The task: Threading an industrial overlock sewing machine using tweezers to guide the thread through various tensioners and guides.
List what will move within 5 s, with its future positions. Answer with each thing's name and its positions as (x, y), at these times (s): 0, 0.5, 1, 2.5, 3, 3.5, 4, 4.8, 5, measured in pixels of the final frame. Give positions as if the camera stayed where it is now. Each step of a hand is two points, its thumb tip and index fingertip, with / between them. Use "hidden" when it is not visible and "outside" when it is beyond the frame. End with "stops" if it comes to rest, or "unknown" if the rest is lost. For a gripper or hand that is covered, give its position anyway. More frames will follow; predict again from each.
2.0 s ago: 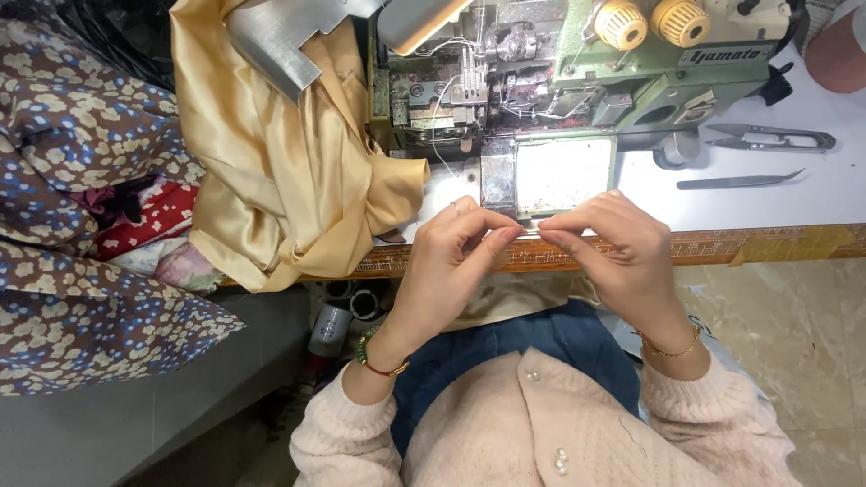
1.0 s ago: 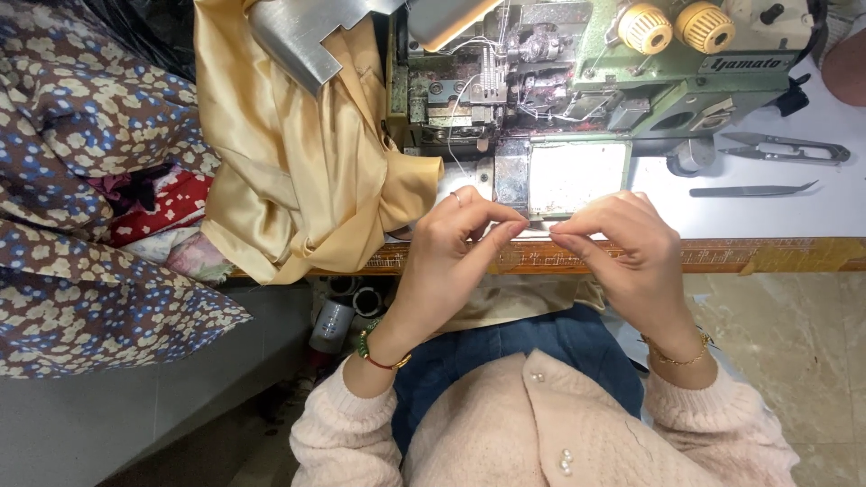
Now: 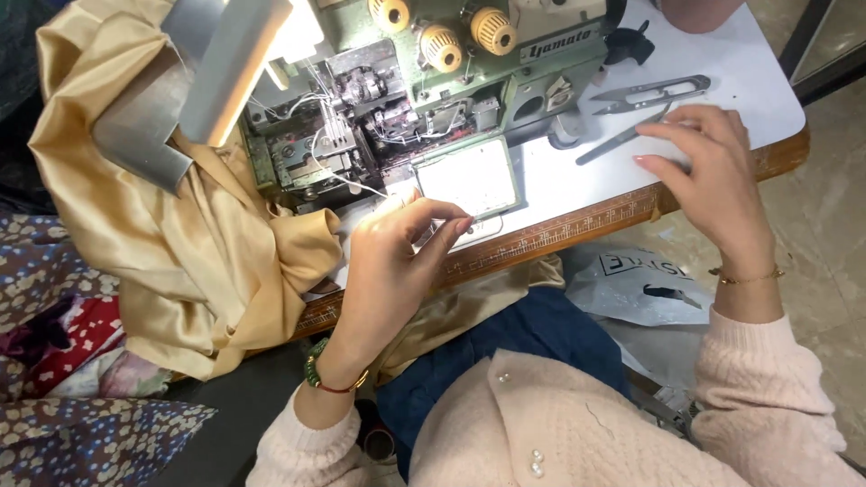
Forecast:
metal thread snips: (652, 93) (660, 91) hidden (450, 202) (412, 234) (408, 220) (474, 198) (439, 181) (446, 162)
white sewing thread: (368, 189) (347, 210) (306, 214) (311, 217) (305, 211) (304, 217) (312, 223) stops
left hand: (468, 224)/(466, 223) (369, 244)/(368, 251) (319, 254)/(326, 256) (330, 254)/(332, 252) (335, 237)/(339, 228) (335, 250)/(339, 240) (321, 256)/(331, 257) (331, 262)/(334, 255) (328, 254)/(333, 247)
right hand: (642, 157)/(641, 129) (653, 91)/(665, 69) (653, 118)/(657, 103) (389, 235)/(401, 226) (351, 251)/(361, 249) (346, 240)/(357, 241) (420, 204)/(432, 205) (393, 212)/(411, 212) (395, 189)/(409, 192)

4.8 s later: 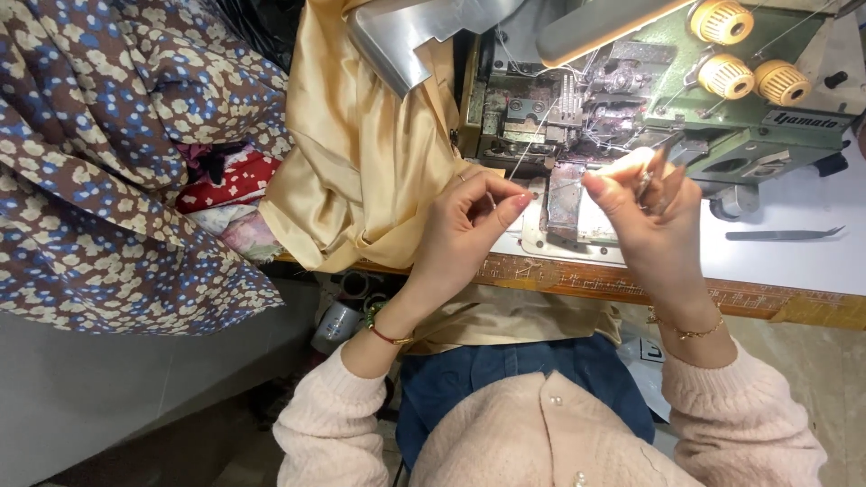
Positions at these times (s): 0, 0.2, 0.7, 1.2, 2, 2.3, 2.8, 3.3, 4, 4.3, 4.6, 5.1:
metal thread snips: (652, 173) (669, 159) (589, 205) (597, 189) (585, 193) (584, 195) (586, 215) (579, 206) (588, 235) (566, 238) (552, 238) (610, 200)
white sewing thread: (517, 165) (516, 162) (520, 158) (515, 161) (512, 161) (510, 161) (507, 159) (501, 159) stops
left hand: (527, 198)/(528, 194) (525, 190)/(527, 188) (529, 181)/(538, 180) (526, 188)/(535, 183) (519, 198)/(526, 199) (515, 194)/(521, 191) (515, 197)/(520, 195) (511, 196)/(516, 194) (510, 190)/(514, 186) (513, 188)/(518, 187) (514, 188)/(519, 186) (508, 183)/(512, 187)
right hand: (584, 183)/(598, 191) (596, 164)/(606, 173) (532, 188)/(536, 191) (533, 189)/(536, 201) (543, 183)/(534, 196) (522, 209)/(526, 201) (526, 197)/(530, 181) (529, 194)/(527, 189) (540, 198)/(540, 186) (536, 192)/(526, 187) (537, 192)/(523, 182) (563, 187)/(557, 184)

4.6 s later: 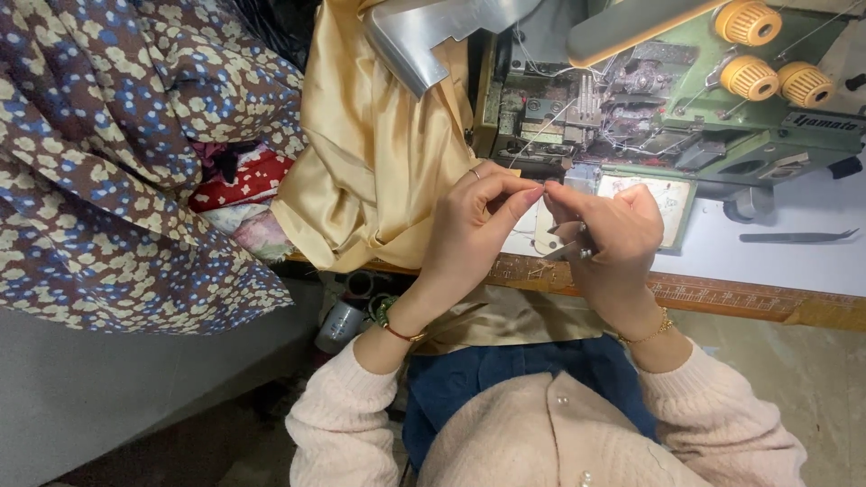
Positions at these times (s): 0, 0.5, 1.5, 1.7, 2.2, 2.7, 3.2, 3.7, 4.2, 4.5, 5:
metal thread snips: (574, 242) (632, 204) (565, 225) (575, 224) (608, 225) (631, 212) (638, 203) (624, 226) (756, 251) (783, 274) (759, 260)
white sewing thread: (516, 157) (516, 159) (502, 153) (503, 129) (504, 121) (526, 159) (528, 139) (557, 183) (549, 73) (557, 71) (558, 48)
left hand: (537, 191)/(541, 190) (531, 187)/(534, 190) (435, 134)/(447, 140) (435, 119)/(427, 99) (508, 180)/(515, 168) (511, 118)/(527, 99) (478, 118)/(488, 103) (543, 177)/(544, 173) (524, 69)/(525, 77) (526, 69)/(496, 73) (484, 69)/(492, 79)
right hand: (558, 195)/(545, 186) (584, 190)/(577, 188) (509, 220)/(501, 216) (523, 202)/(518, 201) (563, 192)/(557, 193) (590, 177)/(581, 181) (593, 171)/(589, 176) (578, 187)/(567, 192) (724, 218)/(716, 217) (755, 243)/(744, 247) (725, 233)/(718, 235)

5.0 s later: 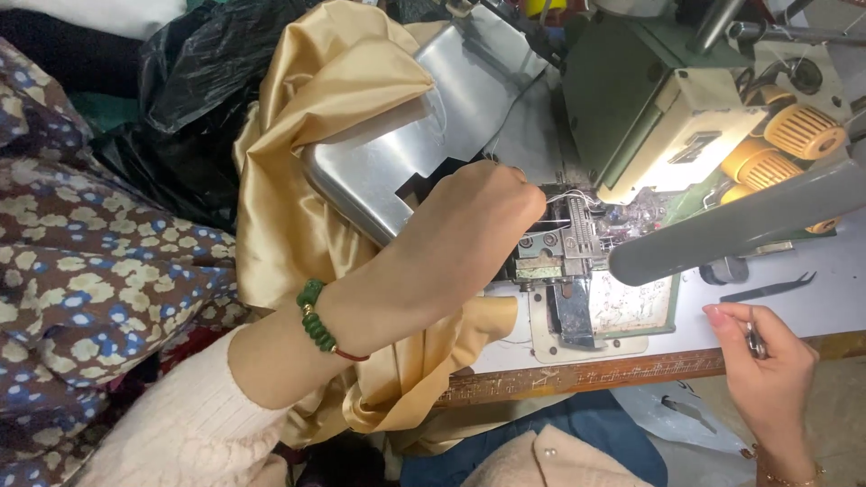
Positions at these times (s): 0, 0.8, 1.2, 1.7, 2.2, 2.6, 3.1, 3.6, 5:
metal thread snips: (755, 338) (742, 333) (733, 334) (743, 317) (758, 320) (758, 320) (758, 320) (758, 320) hidden
curved metal tweezers: (767, 289) (767, 289) (767, 289) (767, 289) (796, 302) (820, 312) (772, 347) (718, 330) (726, 303)
white sewing thread: (555, 198) (583, 188) (582, 184) (572, 212) (573, 186) (581, 182) hidden hidden hidden
left hand: (465, 212)/(487, 242) (486, 226)/(521, 219) (494, 229)/(521, 212) (528, 198)/(521, 206) (525, 193)/(514, 216) (502, 214)/(519, 214) (523, 199)/(518, 210) (565, 215)/(544, 202) (537, 184)/(544, 207)
right hand: (719, 315)/(711, 315) (705, 311)/(703, 313) (765, 322)/(739, 324) (752, 300)/(765, 290) (795, 302)/(795, 331) (814, 307)/(821, 315) (782, 364)/(776, 341) (730, 336)/(705, 315) (697, 282)/(720, 290)

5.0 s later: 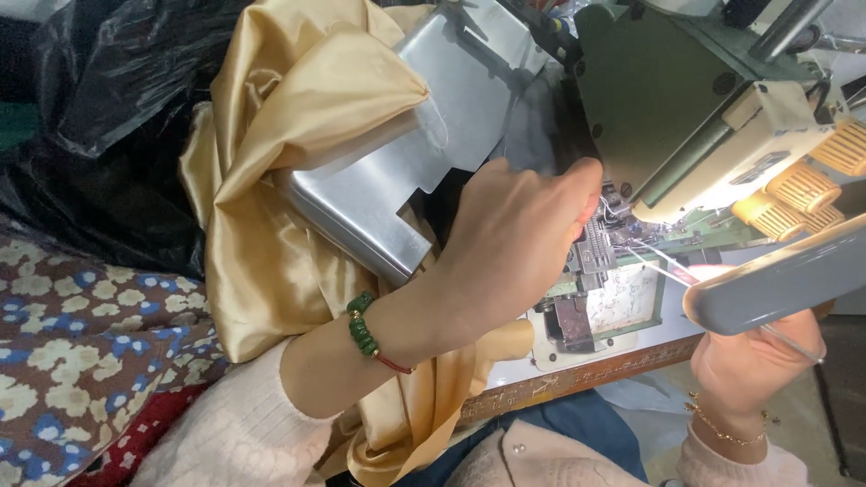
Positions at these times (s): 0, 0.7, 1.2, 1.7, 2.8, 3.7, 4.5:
curved metal tweezers: (724, 303) (738, 327) (717, 320) (707, 322) (723, 332) (728, 331) (734, 324)
white sewing thread: hidden (578, 200) (570, 222) (499, 237) (579, 233) (581, 217) hidden
left hand: (557, 200)/(571, 227) (469, 237)/(512, 266) (530, 203)/(518, 231) (439, 217)/(435, 240) (545, 212)/(532, 248) (459, 259)/(514, 263) (516, 210)/(557, 245)
right hand: (698, 284)/(723, 292) (704, 317)/(726, 311) (695, 314)/(721, 312) (690, 316)/(713, 314) (694, 321)/(720, 321) (694, 321)/(725, 325) (718, 322)/(740, 316)

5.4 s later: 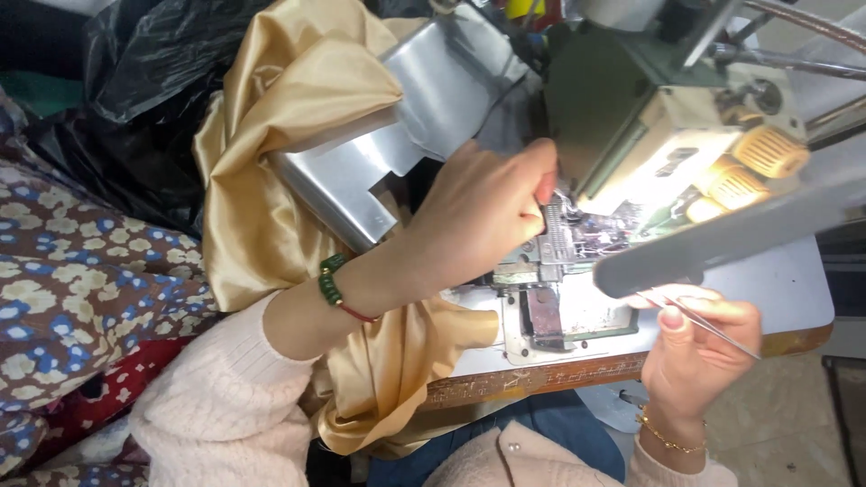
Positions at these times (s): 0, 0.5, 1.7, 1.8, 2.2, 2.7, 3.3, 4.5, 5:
curved metal tweezers: (693, 317) (669, 301) (663, 326) (662, 330) (647, 332) (641, 337) (638, 336) (643, 337) (678, 327)
white sewing thread: hidden hidden (546, 220) (539, 222) (517, 218) (508, 215) (506, 213) hidden hidden
left hand: (505, 198)/(537, 203) (532, 219)/(530, 212) (538, 217)/(523, 219) (527, 212)/(515, 217) (480, 203)/(486, 215) (460, 201)/(468, 215) (446, 198)/(461, 215) (493, 195)/(539, 192) (531, 207)/(543, 204)
right hand: (669, 308)/(692, 308) (653, 291)/(664, 301) (657, 323)/(672, 322) (658, 328)/(674, 328) (641, 335)/(660, 319) (634, 338)/(644, 332) (628, 334)/(636, 326) (635, 340)/(651, 333) (660, 298)/(648, 324)

